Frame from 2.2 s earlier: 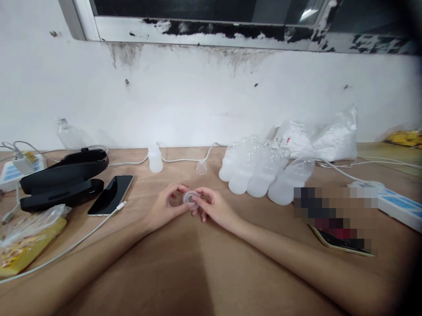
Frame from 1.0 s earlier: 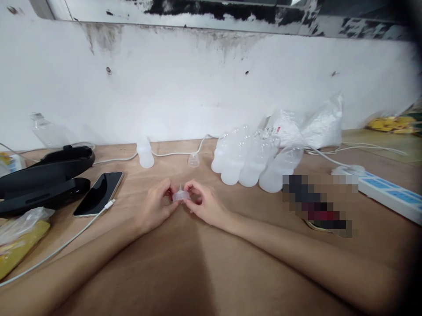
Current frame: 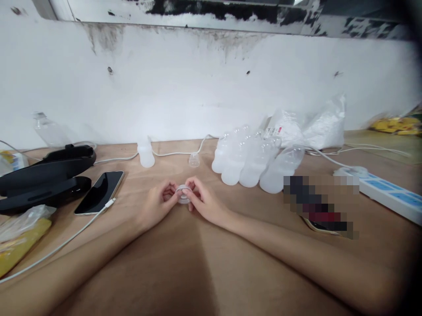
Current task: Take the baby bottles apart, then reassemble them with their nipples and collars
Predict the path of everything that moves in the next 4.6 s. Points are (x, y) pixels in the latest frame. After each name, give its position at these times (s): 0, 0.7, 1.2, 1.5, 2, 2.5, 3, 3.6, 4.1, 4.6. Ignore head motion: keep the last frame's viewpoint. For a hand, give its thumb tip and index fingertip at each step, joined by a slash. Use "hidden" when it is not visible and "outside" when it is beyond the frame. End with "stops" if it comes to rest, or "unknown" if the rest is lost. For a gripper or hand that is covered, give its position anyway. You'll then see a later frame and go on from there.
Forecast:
frosted baby bottle body: (146, 154) (146, 154) (146, 154) (146, 154) (146, 154) (146, 149) (166, 184) (169, 193) (171, 194) (173, 196)
translucent screw collar: (183, 194) (182, 196) (182, 196) (182, 197) (181, 196) (184, 190) (196, 186) (197, 184) (196, 190) (196, 193)
clear silicone nipple: (183, 192) (181, 194) (181, 191) (181, 191) (184, 187) (190, 186) (197, 186) (203, 183) (204, 189) (204, 192)
left hand: (182, 192)/(179, 193) (178, 193)/(180, 192) (179, 199)/(179, 192) (179, 198)/(178, 195) (179, 204)/(180, 187) (153, 150)/(149, 147) (167, 197)/(167, 182) (166, 196)/(168, 186) (169, 204)/(166, 188) (170, 208)/(168, 190)
right hand: (185, 191)/(185, 191) (183, 195)/(185, 191) (184, 196)/(182, 191) (185, 199)/(186, 193) (181, 194)/(187, 182) (185, 190)/(182, 182) (200, 182)/(195, 181) (202, 185)/(199, 175) (195, 202)/(192, 183) (195, 196)/(192, 186)

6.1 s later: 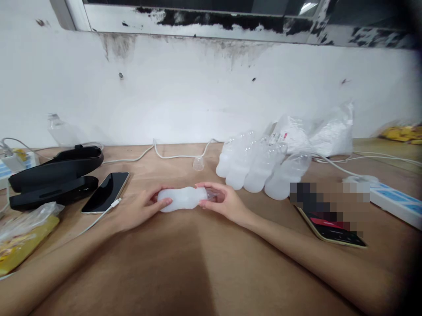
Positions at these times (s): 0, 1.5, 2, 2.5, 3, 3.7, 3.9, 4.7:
frosted baby bottle body: hidden (177, 199) (174, 188) (164, 180) (166, 180) (167, 181) (167, 182) (178, 201)
translucent screw collar: (202, 196) (200, 196) (194, 179) (173, 161) (176, 162) (177, 163) (178, 164) (200, 190)
clear silicone nipple: (210, 195) (209, 196) (203, 176) (178, 152) (181, 155) (182, 154) (184, 156) (208, 186)
clear dome cap: (198, 163) (198, 163) (198, 163) (192, 164) (209, 181) (208, 182) (207, 182) (211, 186)
right hand: (199, 204)/(195, 187) (196, 206)/(194, 188) (201, 177)/(199, 171) (188, 164)/(191, 160) (214, 175)/(213, 180) (213, 176)/(210, 180) (213, 175)/(209, 178) (205, 197)/(207, 181)

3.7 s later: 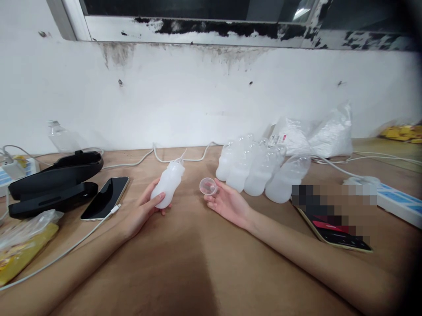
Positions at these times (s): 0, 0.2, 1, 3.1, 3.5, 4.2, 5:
frosted baby bottle body: (167, 186) (167, 187) (178, 206) (220, 174) (223, 175) stops
translucent screw collar: (177, 168) (178, 169) (200, 194) (224, 157) (230, 156) stops
clear silicone nipple: (181, 159) (183, 161) (208, 191) hidden hidden hidden hidden
clear dome cap: (208, 186) (207, 187) (211, 191) (227, 150) (233, 148) stops
left hand: (166, 192)/(167, 179) (166, 193)/(169, 183) (177, 211)/(180, 203) (220, 189)/(212, 168) (170, 244)/(180, 209) (172, 244)/(183, 210) unknown
right hand: (213, 180)/(210, 184) (213, 179)/(209, 182) (205, 202)/(206, 186) (197, 244)/(190, 241) (201, 239)/(189, 207) (201, 239)/(189, 211) unknown

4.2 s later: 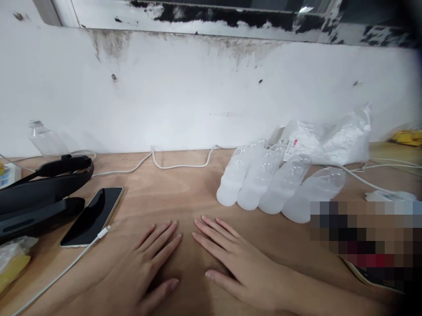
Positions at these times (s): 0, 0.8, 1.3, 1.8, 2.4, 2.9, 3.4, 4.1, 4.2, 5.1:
frosted baby bottle body: (230, 186) (230, 186) (230, 186) (228, 185) (178, 235) (167, 241) (155, 221) (176, 240) (176, 238) (169, 242)
translucent screw collar: (238, 164) (238, 164) (238, 164) (222, 186) (198, 218) (186, 221) (161, 193) (196, 225) stops
clear silicone nipple: hidden hidden hidden hidden (214, 228) (199, 212) (162, 181) hidden hidden hidden
clear dome cap: (242, 154) (242, 154) (242, 154) (232, 177) (212, 221) (329, 154) (260, 169) (212, 179) stops

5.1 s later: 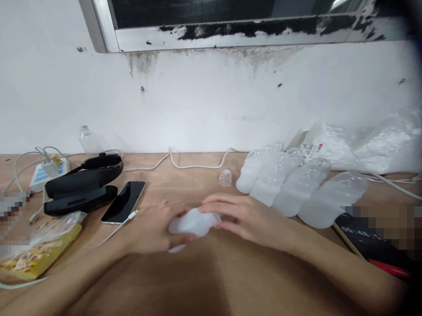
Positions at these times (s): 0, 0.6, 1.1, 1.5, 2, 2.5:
frosted baby bottle body: (187, 228) (152, 173) stops
translucent screw collar: (210, 217) (213, 218) (212, 216) (206, 220) (183, 184) (187, 183)
clear silicone nipple: hidden (216, 215) (213, 215) (208, 218) (202, 183) (199, 182)
left hand: (194, 238)/(198, 215) (158, 177)/(148, 167) (214, 230)/(210, 210) (211, 229)/(209, 212) (181, 188)/(184, 183) (182, 186)/(185, 175)
right hand: (217, 223)/(201, 214) (217, 227)/(203, 206) (210, 217)/(203, 210) (211, 215)/(205, 219) (204, 184)/(201, 175) (199, 183)/(198, 174)

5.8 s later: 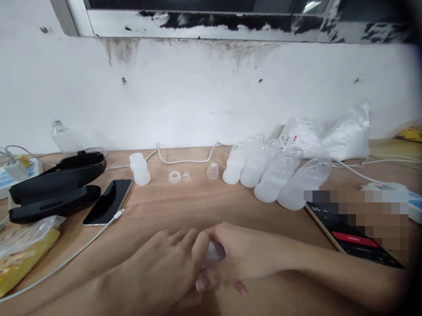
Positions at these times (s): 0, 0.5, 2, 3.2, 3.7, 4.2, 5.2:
frosted baby bottle body: hidden hidden (166, 227) (155, 169) stops
translucent screw collar: hidden hidden (190, 219) (193, 212) (193, 212) (194, 213) (182, 191)
clear silicone nipple: hidden hidden hidden (195, 210) (195, 209) (196, 211) (195, 180)
clear dome cap: (214, 254) (239, 210) (218, 182) (218, 182) (218, 182) (218, 182) hidden
right hand: (199, 295)/(198, 275) (234, 215)/(227, 198) (205, 226)/(180, 218) (196, 222)/(186, 206) (194, 221)/(188, 201) (195, 211)/(196, 212) (191, 177)/(193, 171)

